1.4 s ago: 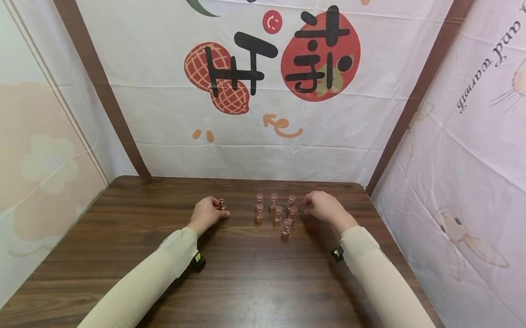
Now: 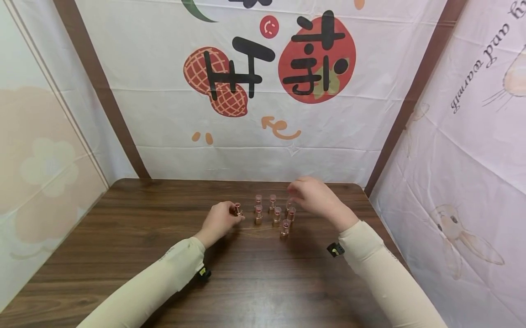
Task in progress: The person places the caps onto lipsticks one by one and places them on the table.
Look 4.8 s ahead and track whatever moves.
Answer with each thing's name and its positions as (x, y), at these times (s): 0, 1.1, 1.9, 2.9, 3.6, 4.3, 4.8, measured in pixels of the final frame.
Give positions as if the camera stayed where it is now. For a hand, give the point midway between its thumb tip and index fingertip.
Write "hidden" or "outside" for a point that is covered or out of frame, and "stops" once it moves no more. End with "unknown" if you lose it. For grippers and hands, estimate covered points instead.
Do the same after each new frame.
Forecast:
gold lipstick tube: (238, 210) (264, 221) (265, 219) (265, 220) (266, 222) (266, 226) (266, 229)
clear lipstick cap: (291, 198) (265, 207) (265, 209) (265, 212) (266, 215) (266, 220) (266, 222)
left hand: (231, 216) (255, 227) (256, 226) (256, 224) (257, 226) (257, 230) (257, 233)
right hand: (278, 196) (255, 201) (253, 206) (254, 210) (254, 212) (258, 208) (259, 209)

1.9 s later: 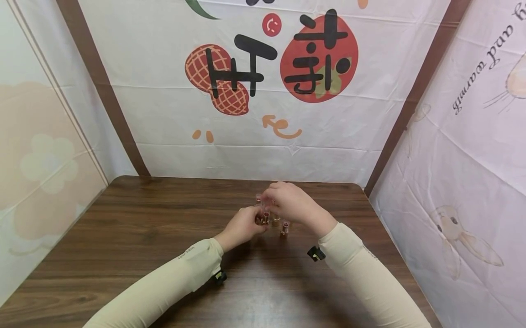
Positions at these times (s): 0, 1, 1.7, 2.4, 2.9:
clear lipstick cap: (265, 208) (266, 211) (266, 214) (266, 219) (266, 222)

